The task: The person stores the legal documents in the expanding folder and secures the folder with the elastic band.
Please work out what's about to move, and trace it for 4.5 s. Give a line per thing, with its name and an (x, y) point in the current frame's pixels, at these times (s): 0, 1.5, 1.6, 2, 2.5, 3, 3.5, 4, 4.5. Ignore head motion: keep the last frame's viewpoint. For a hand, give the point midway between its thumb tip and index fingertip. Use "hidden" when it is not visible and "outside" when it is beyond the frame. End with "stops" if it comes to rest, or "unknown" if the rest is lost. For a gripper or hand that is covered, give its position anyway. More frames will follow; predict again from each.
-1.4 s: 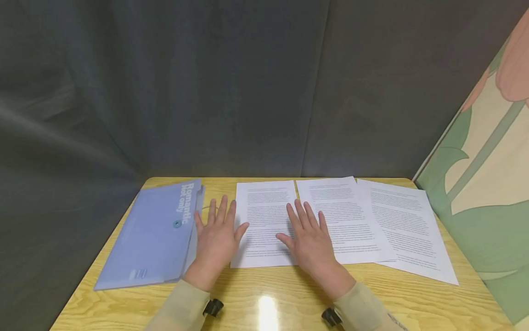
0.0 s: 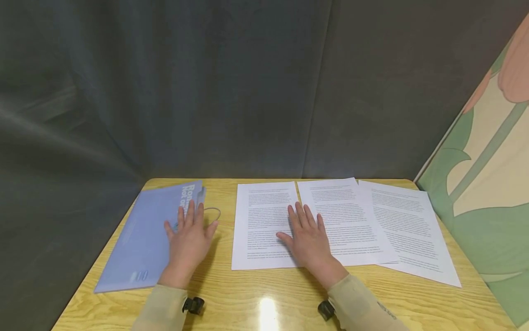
blue expanding folder with elastic band: (153, 235) (153, 235) (153, 235) (154, 235) (163, 231) (177, 231) (179, 231) (185, 231) (195, 231)
left hand: (214, 212) (196, 224) (195, 225) (195, 226) (204, 225) (208, 219) (202, 212) (198, 207) (193, 200)

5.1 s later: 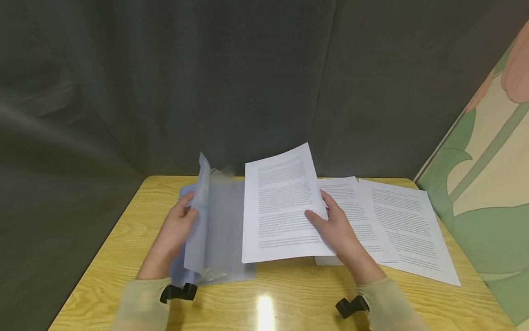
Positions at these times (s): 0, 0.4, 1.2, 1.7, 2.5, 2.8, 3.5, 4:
blue expanding folder with elastic band: (207, 230) (211, 230) (216, 230) (221, 229) (226, 229) (230, 230) (233, 230) (236, 228)
white printed document: (283, 206) (279, 202) (265, 217) (254, 219) (248, 222) (248, 224) (251, 224) (246, 222)
left hand: (201, 201) (211, 214) (227, 214) (232, 213) (238, 212) (242, 214) (246, 212) (234, 210)
right hand: (317, 199) (315, 194) (297, 201) (285, 204) (284, 203) (276, 207) (268, 211) (277, 207)

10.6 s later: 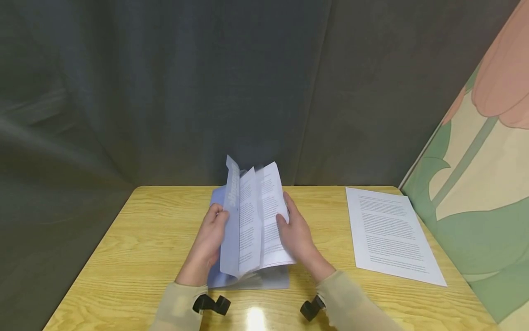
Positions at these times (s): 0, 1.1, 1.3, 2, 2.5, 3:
right hand: (287, 203) (272, 215) (273, 214) (274, 213) (300, 206) (356, 205)

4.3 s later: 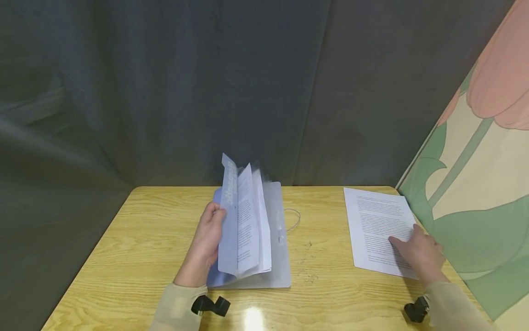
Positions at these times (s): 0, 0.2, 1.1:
white printed document: (388, 233) (387, 234) (366, 229)
right hand: (412, 234) (412, 234) (402, 222)

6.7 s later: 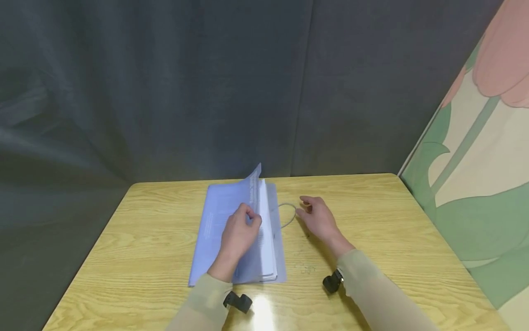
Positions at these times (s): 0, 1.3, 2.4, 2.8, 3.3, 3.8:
right hand: (306, 204) (300, 210) (294, 211) (285, 210) (274, 215) (268, 220)

